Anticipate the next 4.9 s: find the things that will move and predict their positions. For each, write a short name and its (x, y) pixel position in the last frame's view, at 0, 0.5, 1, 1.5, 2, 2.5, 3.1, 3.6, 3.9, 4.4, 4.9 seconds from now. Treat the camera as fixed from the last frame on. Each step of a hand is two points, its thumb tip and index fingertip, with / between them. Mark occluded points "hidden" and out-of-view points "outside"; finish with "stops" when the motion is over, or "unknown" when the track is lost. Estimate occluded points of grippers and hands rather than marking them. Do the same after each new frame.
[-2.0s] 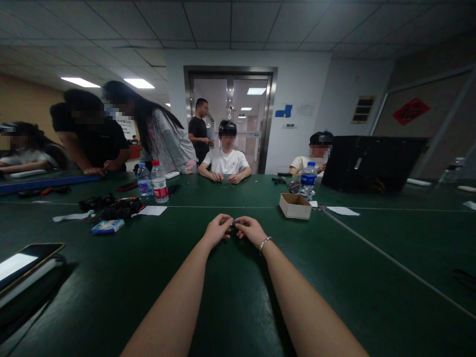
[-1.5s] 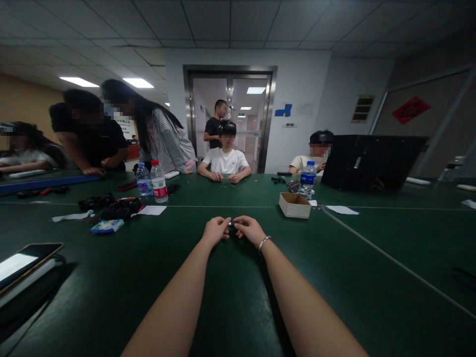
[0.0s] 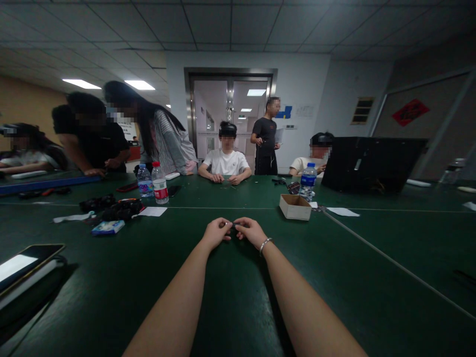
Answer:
right hand: (235, 228)/(234, 223) (236, 227)/(234, 223) (236, 227)/(235, 223) (236, 228)/(235, 222) (236, 222)/(237, 221) (238, 218)/(238, 223) (234, 227)/(237, 223) (233, 229)/(235, 222) (237, 218)/(237, 222) (237, 218)/(238, 222) (234, 227)/(236, 221)

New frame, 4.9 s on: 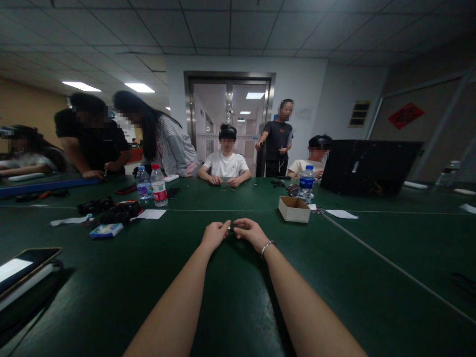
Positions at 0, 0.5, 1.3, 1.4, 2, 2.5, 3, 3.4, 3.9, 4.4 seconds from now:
left hand: (231, 221)/(228, 234) (234, 225)/(231, 227) (231, 225)/(231, 221) (230, 224)/(231, 221) (230, 221)/(227, 231) (226, 222)/(226, 235) (230, 222)/(232, 224) (232, 224)/(233, 227) (231, 221)/(230, 233) (233, 224)/(230, 223)

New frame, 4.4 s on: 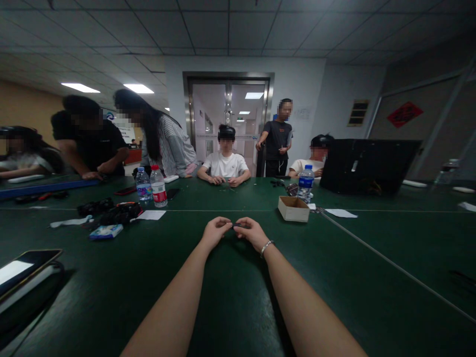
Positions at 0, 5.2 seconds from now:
left hand: (233, 224)/(230, 223) (230, 235)/(228, 230)

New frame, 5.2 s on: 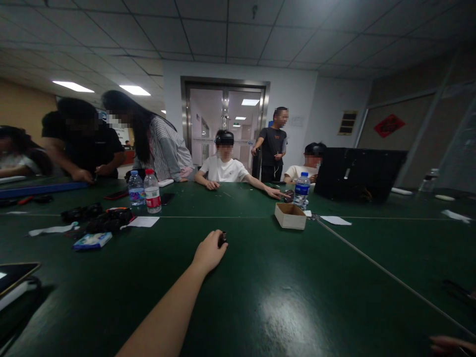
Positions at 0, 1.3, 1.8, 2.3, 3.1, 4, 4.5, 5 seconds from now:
small black device with a silver end: (222, 239) (222, 239) (222, 238) (224, 236) (229, 232) stops
left hand: (226, 244)/(225, 238) (226, 244)/(225, 238) (227, 244)/(225, 238) (226, 240)/(229, 233) (229, 230)/(227, 229) stops

